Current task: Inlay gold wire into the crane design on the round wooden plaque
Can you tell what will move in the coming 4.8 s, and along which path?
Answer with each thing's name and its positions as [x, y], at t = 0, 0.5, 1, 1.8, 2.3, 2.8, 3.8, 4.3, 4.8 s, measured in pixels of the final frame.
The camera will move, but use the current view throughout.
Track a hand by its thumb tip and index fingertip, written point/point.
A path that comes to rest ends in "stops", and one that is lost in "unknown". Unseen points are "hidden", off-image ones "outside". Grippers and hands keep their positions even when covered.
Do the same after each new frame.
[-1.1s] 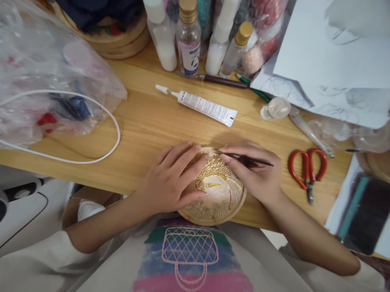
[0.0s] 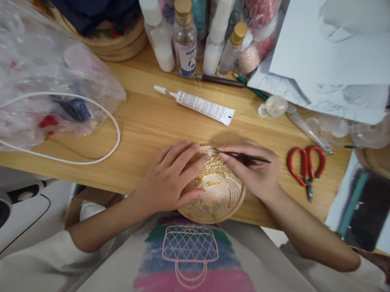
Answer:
round wooden plaque with gold crane design: [211, 185] [211, 185] [210, 184] [209, 176] [210, 172] [210, 175] [220, 161] stops
black tweezers: [243, 157] [243, 157] [247, 145] [275, 146] [277, 145] [276, 144] [285, 149] stops
left hand: [205, 191]/[206, 159] [204, 191]/[205, 159] [202, 189]/[208, 163] [178, 196]/[177, 164] [182, 190]/[182, 161] [179, 190]/[181, 160] [184, 165]/[196, 143] [181, 162]/[196, 151] [184, 162]/[192, 149]
right hand: [220, 156]/[217, 154] [219, 155]/[216, 154] [220, 150]/[222, 147] [246, 135]/[252, 136] [249, 133]/[255, 134] [248, 131]/[255, 134] [252, 136]/[264, 134] stops

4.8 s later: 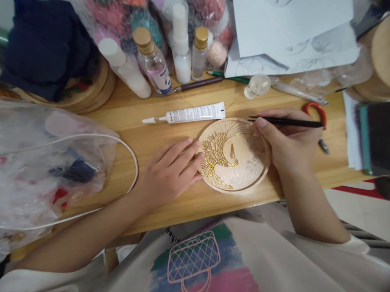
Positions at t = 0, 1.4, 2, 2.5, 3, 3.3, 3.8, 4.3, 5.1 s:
black tweezers: [286, 122] [242, 150] [233, 156] [232, 156] [233, 155] stops
right hand: [253, 122]/[259, 116] [215, 154]/[211, 152] [211, 160]/[207, 160] stops

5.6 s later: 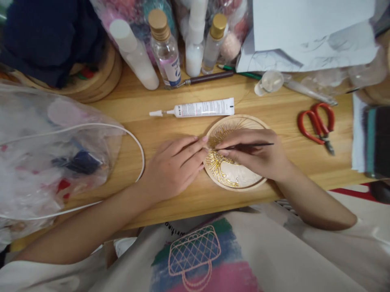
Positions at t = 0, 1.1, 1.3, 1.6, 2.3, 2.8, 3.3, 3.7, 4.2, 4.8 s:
right hand: [220, 153]/[217, 153] [219, 159]/[214, 161] [218, 158]/[215, 160] [217, 157]/[215, 158] [218, 156]/[216, 157] [219, 155]/[218, 153] [221, 158]/[217, 157] stops

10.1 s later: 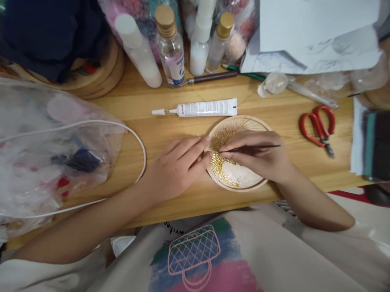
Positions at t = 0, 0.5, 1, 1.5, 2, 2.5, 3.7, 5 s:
black tweezers: [249, 148] [264, 133] [262, 135] [262, 134] [261, 134] [260, 134] [250, 149] [244, 147]
right hand: [221, 157]/[222, 156] [229, 141]/[233, 139] [229, 142]/[231, 140] [228, 142]/[230, 141] [228, 142]/[229, 141] [227, 143]/[229, 142] [222, 156]/[220, 156] [219, 153]/[219, 155]

